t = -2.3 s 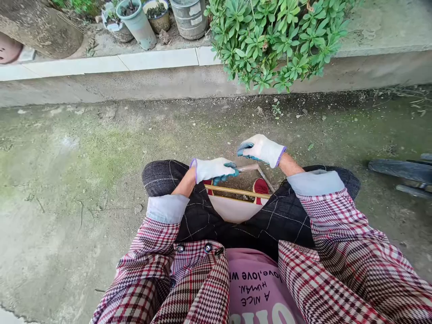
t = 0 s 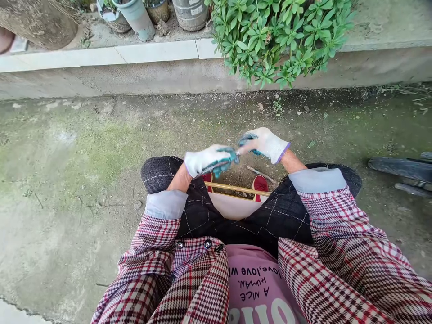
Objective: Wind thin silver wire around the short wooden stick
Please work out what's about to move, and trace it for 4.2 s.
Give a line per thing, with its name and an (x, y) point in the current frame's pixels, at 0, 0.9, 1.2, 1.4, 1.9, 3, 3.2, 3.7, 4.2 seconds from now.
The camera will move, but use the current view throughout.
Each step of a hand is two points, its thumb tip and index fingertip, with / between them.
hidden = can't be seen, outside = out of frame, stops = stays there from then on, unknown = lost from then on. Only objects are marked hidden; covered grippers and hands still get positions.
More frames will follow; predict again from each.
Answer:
short wooden stick wrapped with wire: (233, 156) (236, 161) (225, 139) (217, 132) (236, 161) (218, 134) (219, 140) (226, 144) (234, 160)
left hand: (239, 156)/(237, 162) (240, 163)/(235, 170) (227, 145)/(222, 150) (220, 131)/(220, 137) (236, 165)/(231, 168) (222, 135)/(220, 140) (229, 133)/(229, 143) (229, 149)/(223, 153) (240, 157)/(237, 165)
right hand: (242, 145)/(242, 148) (240, 149)/(247, 151) (238, 144)/(235, 143) (238, 138)/(237, 134) (242, 147)/(242, 150) (237, 145)/(237, 149) (239, 144)/(241, 147) (239, 145)/(238, 146) (240, 147)/(245, 148)

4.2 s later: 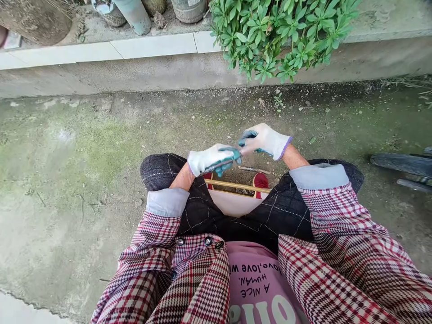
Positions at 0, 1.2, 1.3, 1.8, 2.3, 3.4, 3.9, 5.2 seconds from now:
short wooden stick wrapped with wire: (233, 157) (218, 131) (214, 131) (229, 145) hidden (220, 133) (222, 137) (235, 162)
thin silver wire: hidden (231, 136) (229, 132) (236, 141) (243, 149) (232, 135) hidden hidden
left hand: (240, 154)/(236, 162) (222, 132)/(221, 139) (220, 125)/(221, 135) (230, 150)/(223, 154) unknown
right hand: (240, 144)/(245, 145) (237, 142)/(238, 145) (237, 141)/(238, 144) (240, 141)/(242, 144) (242, 142)/(243, 144) (237, 141)/(238, 144) (237, 144)/(236, 148) (239, 146)/(239, 149)

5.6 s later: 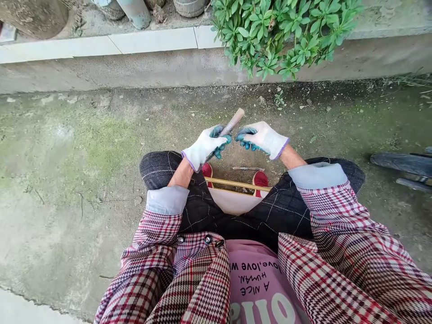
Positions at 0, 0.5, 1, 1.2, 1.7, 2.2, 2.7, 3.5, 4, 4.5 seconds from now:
short wooden stick wrapped with wire: (223, 134) (230, 152) (232, 144) (231, 158) (219, 133) (221, 131) (229, 151) (230, 154) (231, 149) (225, 135)
left hand: (231, 140)/(229, 138) (228, 160)/(224, 159) (241, 148)/(237, 150) (230, 163)/(226, 165) (233, 127)/(232, 134) (228, 132)/(225, 137) (232, 156)/(226, 158) (231, 159)/(229, 159) (239, 155)/(238, 155) (230, 140)/(228, 141)
right hand: (238, 139)/(237, 143) (240, 143)/(238, 145) (239, 138)/(240, 140) (240, 143)/(240, 144) (241, 132)/(242, 133) (235, 139)/(238, 142) (240, 141)/(241, 144) (241, 141)/(244, 145) (242, 144)/(239, 146) (240, 142)/(237, 146)

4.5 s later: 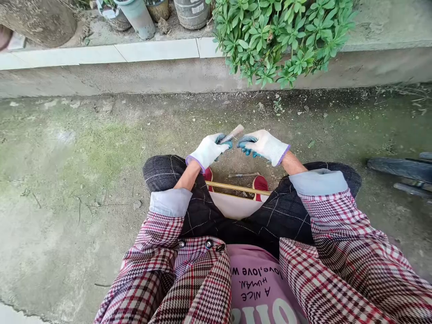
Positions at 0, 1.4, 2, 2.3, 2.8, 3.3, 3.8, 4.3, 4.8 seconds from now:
short wooden stick wrapped with wire: (225, 140) (218, 139) (247, 125) (251, 161) (243, 134) (246, 162) (247, 148) (238, 135) (270, 110)
thin silver wire: hidden hidden (239, 136) (240, 139) (243, 144) hidden hidden hidden (252, 128)
left hand: (231, 145)/(229, 145) (219, 117)/(227, 121) (235, 149)/(234, 149) (232, 155)/(231, 153) (238, 156)/(239, 156) (237, 156)/(236, 156) (234, 155)/(236, 156) (241, 144)/(236, 147) (242, 145)/(245, 148)
right hand: (241, 147)/(238, 150) (225, 149)/(229, 148) (258, 139)/(258, 133) (270, 162)/(269, 161) (254, 147)/(253, 142) (263, 169)/(264, 164) (265, 153)/(262, 151) (248, 155)/(249, 149) (260, 128)/(264, 122)

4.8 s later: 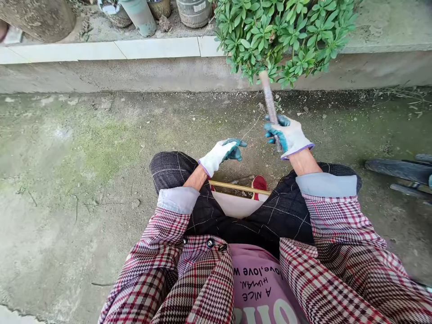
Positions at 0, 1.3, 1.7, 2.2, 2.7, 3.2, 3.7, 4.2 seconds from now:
short wooden stick wrapped with wire: (271, 110) (248, 131) (245, 161) (249, 127) (245, 156) (265, 110) (253, 129) (238, 149)
thin silver wire: (252, 128) (248, 146) (249, 147) (249, 147) (252, 142) (255, 137) (235, 155) hidden
left hand: (242, 144)/(245, 148) (239, 159)/(243, 161) (232, 151)/(233, 151) (243, 161)/(245, 162) (236, 148)/(235, 149) (243, 164)/(247, 166) (228, 144)/(229, 144) unknown
right hand: (261, 127)/(264, 121) (261, 144)/(259, 139) (262, 168)/(263, 164) (258, 142)/(258, 137) (258, 166)/(257, 160) (261, 131)/(262, 125) unknown

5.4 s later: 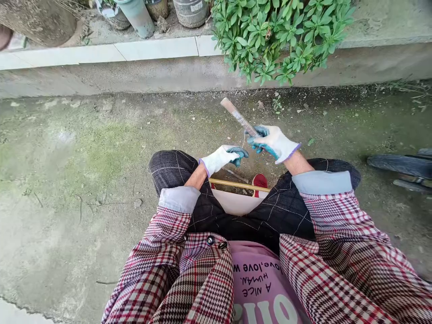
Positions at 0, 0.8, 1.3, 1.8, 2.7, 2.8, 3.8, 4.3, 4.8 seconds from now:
short wooden stick wrapped with wire: (242, 121) (242, 131) (247, 161) (248, 117) (240, 161) (241, 136) (242, 126) (245, 161) (249, 117)
left hand: (243, 157)/(245, 158) (238, 154)/(240, 154) (232, 152)/(236, 153) (242, 158)/(245, 159) (235, 151)/(237, 151) (240, 154)/(242, 154) (241, 153)/(242, 153) (235, 151)/(236, 151) (241, 156)/(243, 155)
right hand: (246, 143)/(246, 139) (251, 150)/(252, 145) (265, 164)/(264, 163) (250, 140)/(250, 133) (257, 167)/(258, 162) (252, 153)/(251, 148) (250, 146)/(249, 142) (264, 164)/(264, 162) (252, 141)/(252, 135)

